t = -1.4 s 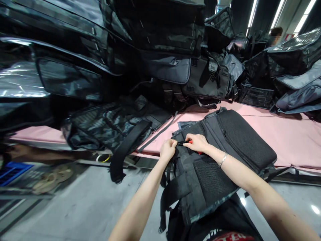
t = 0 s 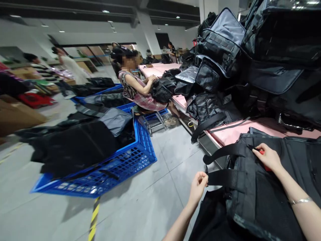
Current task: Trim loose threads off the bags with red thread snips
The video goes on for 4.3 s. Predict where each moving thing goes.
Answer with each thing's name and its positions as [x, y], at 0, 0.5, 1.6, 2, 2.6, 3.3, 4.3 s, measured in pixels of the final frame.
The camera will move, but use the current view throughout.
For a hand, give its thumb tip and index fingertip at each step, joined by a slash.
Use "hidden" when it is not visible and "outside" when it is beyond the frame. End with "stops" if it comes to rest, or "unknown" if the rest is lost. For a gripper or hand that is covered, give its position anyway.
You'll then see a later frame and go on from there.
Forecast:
camouflage backpack: [281, 184] [291, 191] [276, 158] [279, 159] [281, 157] [290, 160] [275, 151]
red thread snips: [261, 153] [265, 153] [292, 163] [279, 160] [281, 161] [284, 166] [308, 161]
left hand: [208, 177]/[207, 179] [229, 224]/[227, 209] [234, 144]/[228, 150] [241, 140]/[239, 138] [236, 135]/[234, 141] [238, 165]/[237, 169] [265, 153]/[263, 148]
right hand: [255, 150]/[257, 150] [256, 148]/[258, 150] [287, 162]/[289, 160] [276, 161]/[277, 159] [278, 161]/[278, 159] [279, 165]/[281, 159] [301, 158]/[299, 155]

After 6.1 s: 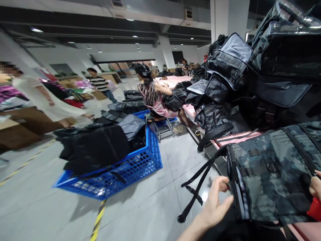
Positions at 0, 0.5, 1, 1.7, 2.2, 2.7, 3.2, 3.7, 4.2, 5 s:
camouflage backpack: [278, 173] [290, 173] [279, 154] [280, 165] [299, 217] [307, 219] [314, 215] [311, 211] [312, 212] [303, 203]
red thread snips: [314, 204] outside outside outside [270, 147] [265, 150] [273, 168] [267, 179] [268, 179] [271, 173]
right hand: [308, 179]/[315, 172] outside outside/[320, 167] outside/[318, 178] [273, 148]/[273, 150] [268, 151]/[268, 152] [271, 166]/[270, 161] [270, 182]/[267, 178] [272, 181]/[269, 180] [263, 168]/[263, 170]

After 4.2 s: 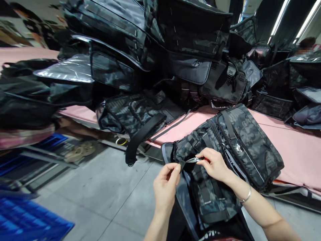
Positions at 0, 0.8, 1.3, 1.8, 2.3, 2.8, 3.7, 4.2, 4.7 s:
camouflage backpack: [225, 164] [222, 159] [221, 160] [220, 159] [219, 159] [219, 159] [216, 151] [214, 148] [211, 148]
red thread snips: [196, 160] [200, 151] [189, 156] [203, 150] [204, 149] [204, 149] [243, 189] [233, 184] [231, 181]
left hand: [179, 167]/[179, 169] [181, 158]/[181, 157] [181, 162]/[181, 162] [181, 152]/[178, 152] [183, 134]/[183, 136] [183, 134]/[182, 136] [189, 129]/[184, 126] [213, 189]/[210, 192] [197, 185]/[193, 189]
right hand: [198, 160]/[196, 161] [192, 150]/[194, 152] [188, 158]/[188, 155] [197, 150]/[198, 147] [199, 148]/[199, 145] [199, 148]/[200, 145] [237, 186]/[235, 182] [227, 183]/[226, 177] [225, 177]/[222, 175]

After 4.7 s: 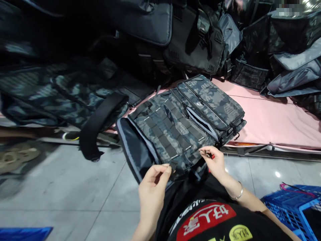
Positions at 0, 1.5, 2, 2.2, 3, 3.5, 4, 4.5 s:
red thread snips: [209, 155] [187, 163] [188, 164] [186, 162] [187, 164] [186, 164] [210, 158] [205, 159]
left hand: [169, 168]/[167, 173] [167, 169]/[164, 172] [167, 169]/[164, 171] [165, 168]/[163, 171] [167, 169]/[164, 171] [168, 169]/[165, 171] [176, 168]/[176, 170] [188, 161]/[186, 159]
right hand: [202, 154]/[199, 152] [187, 166]/[184, 160] [184, 165]/[182, 160] [187, 163]/[184, 162] [187, 166]/[184, 163] [186, 166]/[184, 164] [202, 159]/[202, 151] [198, 160]/[199, 160]

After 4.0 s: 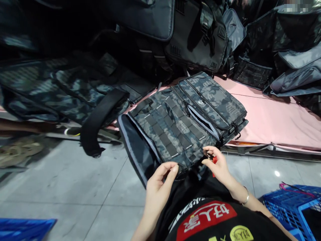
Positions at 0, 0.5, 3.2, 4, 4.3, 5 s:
camouflage backpack: [186, 124] [186, 124] [192, 121] [190, 123] stops
red thread snips: [211, 158] [206, 159] [242, 151] [237, 154] [190, 163] [181, 164]
left hand: [177, 168]/[176, 169] [189, 160]/[187, 158] [128, 134]/[138, 138] [169, 168]/[168, 167] [169, 169]/[169, 170] [168, 170]/[169, 171]
right hand: [203, 159]/[203, 150] [199, 159]/[199, 160] [240, 141]/[241, 141] [233, 146]/[235, 142] [191, 165]/[189, 160] [180, 167]/[176, 165]

